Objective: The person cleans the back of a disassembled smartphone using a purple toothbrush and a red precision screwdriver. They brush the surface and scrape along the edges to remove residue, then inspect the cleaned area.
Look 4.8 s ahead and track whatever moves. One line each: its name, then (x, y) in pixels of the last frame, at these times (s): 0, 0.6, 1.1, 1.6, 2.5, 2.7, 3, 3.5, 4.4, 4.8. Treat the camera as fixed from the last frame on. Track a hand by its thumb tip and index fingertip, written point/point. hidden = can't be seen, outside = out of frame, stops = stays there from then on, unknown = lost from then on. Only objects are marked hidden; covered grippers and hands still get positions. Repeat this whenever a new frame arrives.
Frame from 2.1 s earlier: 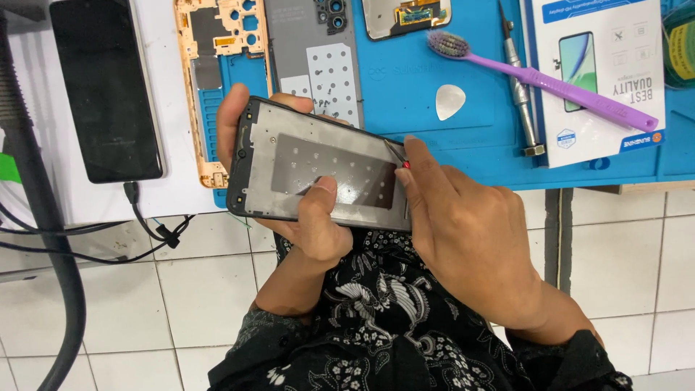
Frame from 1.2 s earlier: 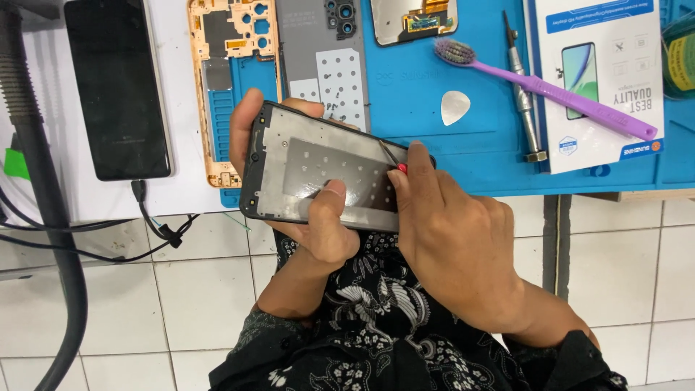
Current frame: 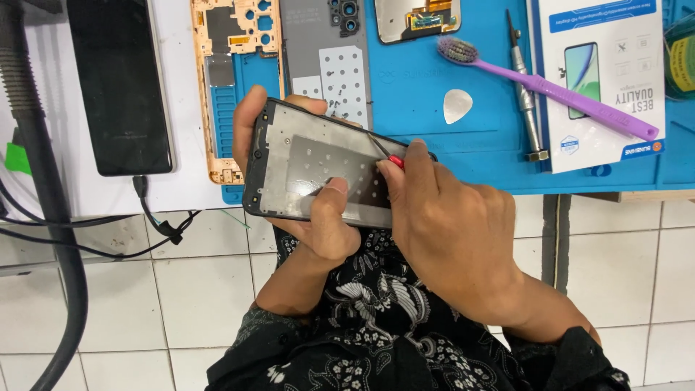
black smartphone chassis with silver plate: (339, 174) (338, 175) (339, 173) (338, 171) (336, 176) (349, 183) (338, 181) (328, 189) (388, 240) (401, 254)
red precision screwdriver: (395, 161) (396, 163) (392, 162) (378, 153) (371, 153) (413, 159) (486, 148) (485, 168) (483, 210) (466, 192)
left hand: (329, 177)/(261, 98) (333, 181)/(258, 99) (333, 180)/(260, 99) (333, 177)/(260, 97) (329, 180)/(260, 103) (333, 187)/(258, 109) (328, 188)/(255, 114) (314, 186)/(266, 92) (380, 238)/(406, 125) (395, 249)/(434, 139)
right hand: (381, 167)/(416, 165) (381, 171)/(417, 153) (377, 170)/(415, 159) (355, 153)/(411, 192) (343, 150)/(405, 194) (388, 180)/(404, 162) (481, 151)/(463, 147) (442, 216)/(449, 172) (431, 188)/(424, 189) (475, 159)/(454, 186)

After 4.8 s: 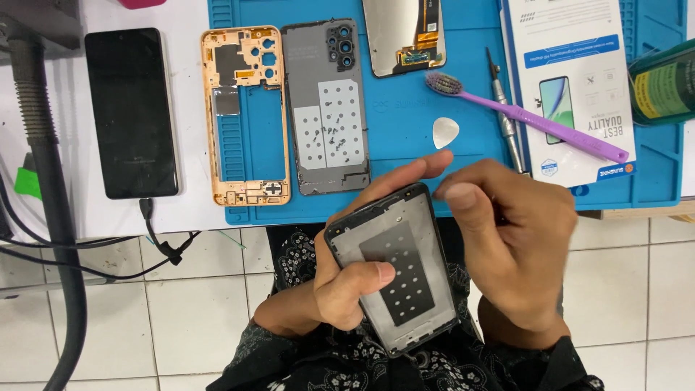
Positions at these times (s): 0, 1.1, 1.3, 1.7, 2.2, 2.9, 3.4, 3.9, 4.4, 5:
black smartphone chassis with silver plate: (394, 270) (359, 242) (358, 243) (360, 241) (361, 246) (358, 248) stops
red precision screwdriver: (452, 213) (412, 171) (411, 171) (407, 170) (408, 174) (411, 183) stops
left hand: (389, 266)/(421, 166) (360, 217)/(401, 147) (361, 218)/(400, 145) (363, 227)/(398, 146) (362, 240)/(406, 158) (359, 239)/(406, 164) (365, 243)/(409, 169) (356, 244)/(409, 168) stops
right hand: (457, 184)/(442, 208) (424, 196)/(408, 155) (431, 198)/(408, 159) (426, 201)/(402, 161) (429, 205)/(404, 165) (434, 216)/(407, 171) (435, 215)/(404, 175) (436, 218)/(405, 170) (434, 219)/(402, 170) (443, 213)/(408, 176)

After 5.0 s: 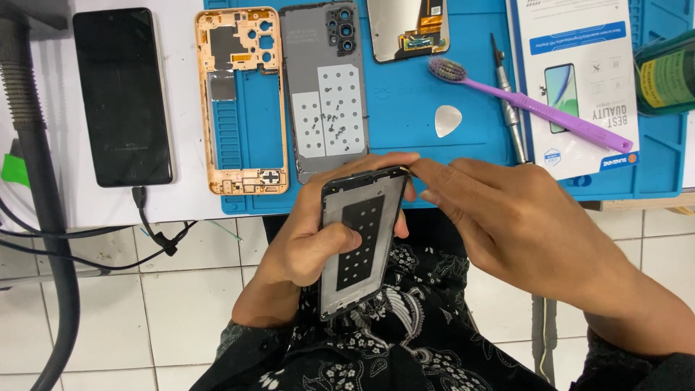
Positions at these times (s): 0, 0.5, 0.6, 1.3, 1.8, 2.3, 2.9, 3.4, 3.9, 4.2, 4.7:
red precision screwdriver: (410, 173) (413, 171) (410, 171) (407, 178) (408, 178) (410, 177) (409, 168) (408, 161) stops
left hand: (359, 238)/(411, 156) (365, 233)/(413, 154) (364, 233)/(411, 154) (354, 237)/(411, 158) (354, 237)/(412, 158) (358, 236)/(415, 159) (353, 215)/(407, 157) (360, 214)/(405, 156) (356, 215)/(407, 160) (356, 214)/(403, 157) (361, 194)/(403, 156)
right hand: (445, 202)/(411, 164) (447, 208)/(407, 156) (450, 202)/(415, 170) (426, 200)/(420, 183) (432, 195)/(428, 189) (420, 195)/(425, 187) (458, 203)/(418, 157) (457, 203)/(414, 157) (452, 192)/(410, 153) (450, 182)/(409, 152) (453, 181)/(414, 156)

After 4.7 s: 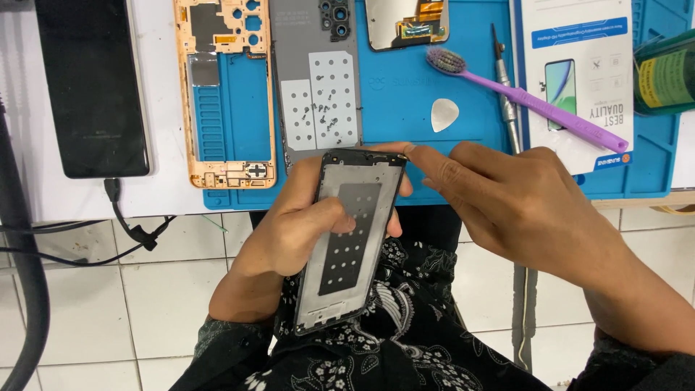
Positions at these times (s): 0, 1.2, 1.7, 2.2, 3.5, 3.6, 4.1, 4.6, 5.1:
red precision screwdriver: (404, 157) (402, 155) (401, 155) (404, 153) (394, 155) (398, 153) (449, 135) (487, 174) (472, 139)
left hand: (359, 194)/(403, 153) (356, 212)/(402, 152) (351, 216)/(396, 161) (357, 211)/(403, 154) (357, 215)/(406, 185) (356, 212)/(405, 185) (355, 215)/(405, 159) (351, 200)/(402, 139) (351, 199)/(383, 97)
right hand: (453, 180)/(414, 153) (451, 193)/(415, 149) (454, 182)/(416, 150) (461, 187)/(413, 148) (458, 164)/(415, 157) (445, 177)/(414, 153) (470, 162)/(456, 136) (443, 196)/(447, 151) (444, 162)/(431, 101)

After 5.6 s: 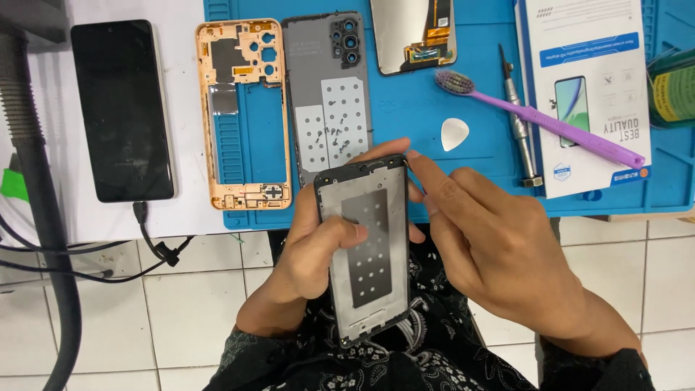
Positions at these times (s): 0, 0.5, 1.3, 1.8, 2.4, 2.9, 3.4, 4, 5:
black smartphone chassis with silver plate: (366, 247) (363, 250) (359, 254) (361, 254) (361, 258) (357, 254) (358, 255) (360, 254) (357, 258)
red precision screwdriver: (440, 166) (405, 168) (403, 173) (407, 175) (420, 193) (470, 191) (437, 179) (402, 165) (386, 167)
left hand: (368, 225)/(402, 145) (368, 232)/(403, 147) (359, 239)/(410, 155) (360, 239)/(412, 157) (362, 242)/(416, 159) (354, 231)/(404, 148) (358, 233)/(406, 147) (359, 226)/(400, 205) (357, 232)/(394, 184)
right hand: (438, 201)/(411, 159) (427, 204)/(411, 161) (430, 198)/(409, 170) (424, 206)/(412, 171) (427, 207)/(411, 177) (462, 196)/(460, 153) (459, 165)/(465, 168) (445, 189)/(412, 157) (440, 193)/(402, 163)

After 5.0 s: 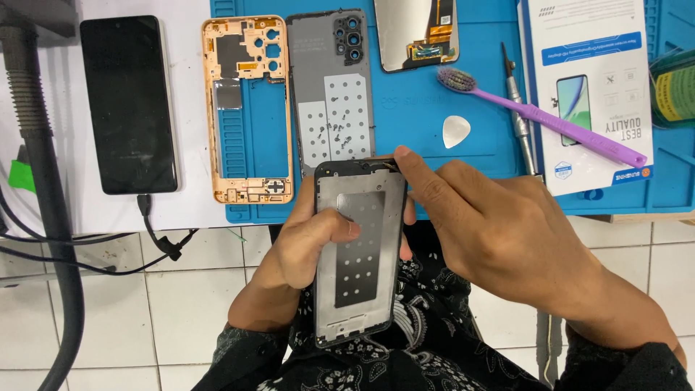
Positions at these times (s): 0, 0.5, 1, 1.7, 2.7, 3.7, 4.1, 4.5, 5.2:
red precision screwdriver: (389, 162) (390, 171) (392, 171) (395, 170) (397, 176) (392, 174) (396, 171) (390, 172) (444, 141)
left hand: (360, 225)/(396, 179) (358, 229)/(396, 168) (356, 231)/(398, 179) (360, 231)/(402, 193) (363, 235)/(402, 189) (368, 228)/(396, 211) (369, 229)/(398, 214) (352, 233)/(349, 243) (360, 223)/(412, 165)
right hand: (442, 189)/(405, 157) (449, 189)/(406, 165) (446, 196)/(404, 163) (454, 195)/(411, 167) (459, 200)/(415, 166) (453, 188)/(415, 166) (449, 190)/(414, 160) (442, 175)/(416, 166) (475, 154)/(444, 137)

